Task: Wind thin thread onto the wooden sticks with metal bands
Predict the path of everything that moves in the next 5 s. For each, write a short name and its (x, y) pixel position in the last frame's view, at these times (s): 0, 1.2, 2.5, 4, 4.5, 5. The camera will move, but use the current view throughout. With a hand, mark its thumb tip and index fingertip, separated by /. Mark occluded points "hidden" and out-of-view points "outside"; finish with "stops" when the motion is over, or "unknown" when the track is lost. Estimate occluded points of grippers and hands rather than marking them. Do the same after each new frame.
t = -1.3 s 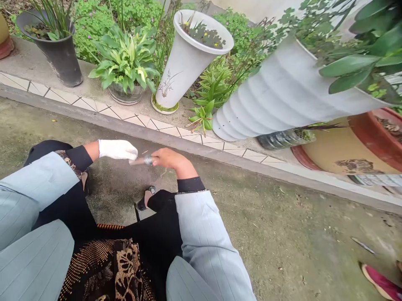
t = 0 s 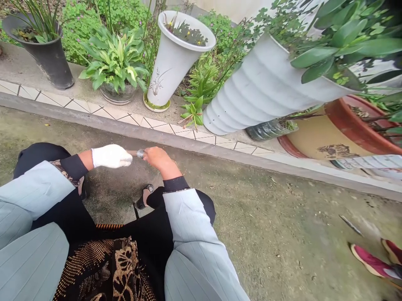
bent pale wooden stick with metal band: (142, 154) (150, 144) (141, 154) (152, 145) (140, 156) (149, 143)
left hand: (128, 163)/(123, 165) (134, 160)/(132, 167) unknown
right hand: (145, 160)/(145, 159) (148, 146)/(144, 143) (143, 160)/(143, 158) (146, 146)/(143, 145) (142, 162)/(142, 161) (145, 146)/(143, 145)

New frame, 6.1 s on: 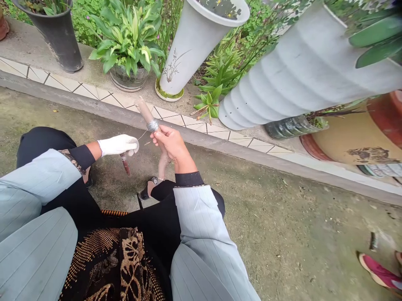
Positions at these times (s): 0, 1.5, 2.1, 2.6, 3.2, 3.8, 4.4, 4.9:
bent pale wooden stick with metal band: (157, 135) (158, 141) (153, 142) (153, 148) (154, 139) (158, 134) (147, 154) (151, 144)
straight reddish wooden stick: (125, 164) (140, 169) (140, 161) (128, 159) (124, 160) (120, 161) hidden hidden
thin silver thread: (143, 135) (145, 145) (140, 140) (140, 141) (140, 143) (142, 135) hidden hidden
left hand: (138, 148)/(135, 153) (122, 146)/(130, 138) (141, 139)/(138, 143) (136, 149)/(133, 153) unknown
right hand: (151, 133)/(152, 134) (155, 142)/(150, 138) (148, 145)/(146, 146) (156, 153)/(156, 152) (154, 145)/(154, 145) (154, 131)/(152, 131) (148, 160)/(143, 157) (151, 148)/(151, 145)

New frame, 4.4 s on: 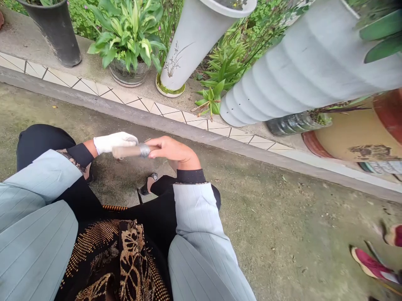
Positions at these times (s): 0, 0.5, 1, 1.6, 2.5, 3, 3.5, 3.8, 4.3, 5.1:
bent pale wooden stick with metal band: (147, 151) (151, 140) (171, 126) (148, 148) (141, 163) (152, 141) (162, 131) (153, 135) (155, 140) (167, 128)
straight reddish wooden stick: hidden hidden (119, 152) (124, 157) (120, 150) (120, 153) (119, 154) (124, 158) (120, 155) (121, 158)
thin silver thread: hidden hidden (147, 128) (142, 138) (135, 151) (140, 141) (144, 131) (143, 142) (145, 140) (149, 137)
left hand: (138, 146)/(134, 152) (136, 159)/(132, 163) (137, 142)/(134, 148) (136, 143)/(132, 147) (135, 142)/(130, 146) (134, 146)/(131, 151) (138, 141)/(135, 147) (137, 155)/(133, 160) (138, 138)/(135, 143) (139, 155)/(135, 161)
right hand: (148, 157)/(143, 154) (152, 145)/(152, 142) (163, 125)/(158, 128) (148, 154)/(145, 151) (147, 165)/(143, 164) (153, 147)/(153, 147) (155, 130)/(152, 129) (152, 140)/(153, 140) (148, 142)/(145, 139) (161, 123)/(158, 125)

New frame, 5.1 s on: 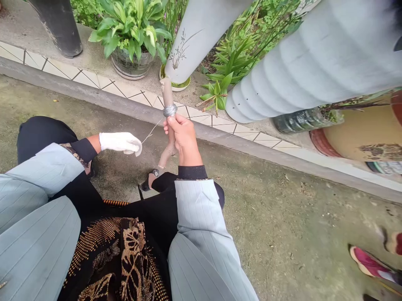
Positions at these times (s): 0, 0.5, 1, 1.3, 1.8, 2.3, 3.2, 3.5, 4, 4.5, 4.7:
bent pale wooden stick with metal band: (171, 122) (148, 158) (163, 126) (147, 154) (158, 128) (153, 129) (141, 150) (136, 137) (121, 130) (124, 168) (124, 168)
straight reddish wooden stick: (123, 153) (124, 155) (124, 154) (124, 153) (122, 145) hidden hidden (126, 172) (127, 164) (136, 156) (136, 157)
thin silver thread: (151, 131) (143, 146) (148, 133) (139, 145) (144, 124) (145, 138) (142, 139) (140, 140) (133, 141) (125, 142) (122, 142)
left hand: (141, 150)/(137, 156) (140, 142)/(135, 147) (139, 142)/(135, 146) (139, 139)/(137, 140) (142, 130)/(142, 139) (136, 155)/(141, 153) unknown
right hand: (165, 116)/(161, 119) (154, 162)/(151, 161) (160, 131)/(161, 131) (153, 159)/(149, 158) (151, 124)/(155, 129) (151, 134)/(153, 133) (144, 152)/(139, 147) (147, 141)/(144, 138) (124, 169)/(124, 168) (133, 154)/(132, 156) (131, 156)/(130, 156)

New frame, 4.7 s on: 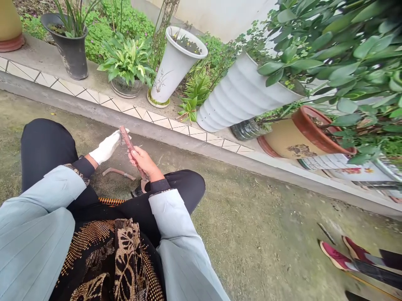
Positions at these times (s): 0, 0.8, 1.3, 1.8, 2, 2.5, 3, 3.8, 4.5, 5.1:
straight reddish wooden stick: (133, 153) (140, 151) (143, 159) (144, 164) (141, 164) (147, 152) (146, 151) (154, 140) (145, 149) (154, 145)
thin silver thread: (122, 140) (131, 144) (136, 148) (131, 155) (128, 159) (135, 153) (130, 148) (143, 139) (136, 142) (141, 142)
left hand: (122, 137)/(128, 132) (128, 148)/(129, 144) (127, 150)/(130, 146) (127, 158)/(126, 158) (124, 160)/(125, 161) (132, 163)/(131, 165) (124, 142)/(124, 143) (139, 145)/(138, 150) (137, 141)/(135, 143) (137, 149)/(134, 154)
right hand: (130, 151)/(128, 153) (136, 147)/(133, 140) (135, 155)/(131, 156) (127, 161)/(129, 161) (126, 166)/(128, 165) (138, 148)/(139, 150) (131, 155)/(134, 155) (143, 133)/(143, 136) (134, 148)/(137, 152) (145, 142)/(145, 143)

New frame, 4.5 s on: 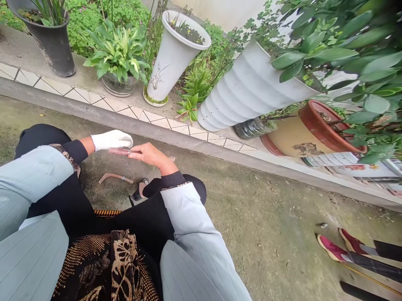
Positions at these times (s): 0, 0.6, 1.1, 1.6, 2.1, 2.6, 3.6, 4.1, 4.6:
straight reddish wooden stick: (141, 156) (151, 149) (146, 148) (152, 155) (148, 143) (146, 162) (145, 147) (151, 160) (147, 154)
thin silver thread: (131, 148) (136, 147) (134, 146) (133, 151) (137, 142) (130, 157) (134, 147) (131, 157) (131, 154)
left hand: (131, 147)/(130, 149) (131, 156)/(129, 160) (130, 148)/(129, 152) (127, 154)/(125, 156) (132, 151)/(130, 154) (128, 153)/(125, 156) (131, 156)/(130, 160) (126, 154)/(125, 155) (132, 155)/(130, 158)
right hand: (128, 156)/(132, 159) (140, 147)/(141, 147) (140, 147)/(135, 148) (140, 155)/(141, 154) (143, 141)/(139, 143) (138, 166)/(134, 167) (137, 144)/(137, 145) (136, 165)/(136, 166) (135, 155)/(133, 155)

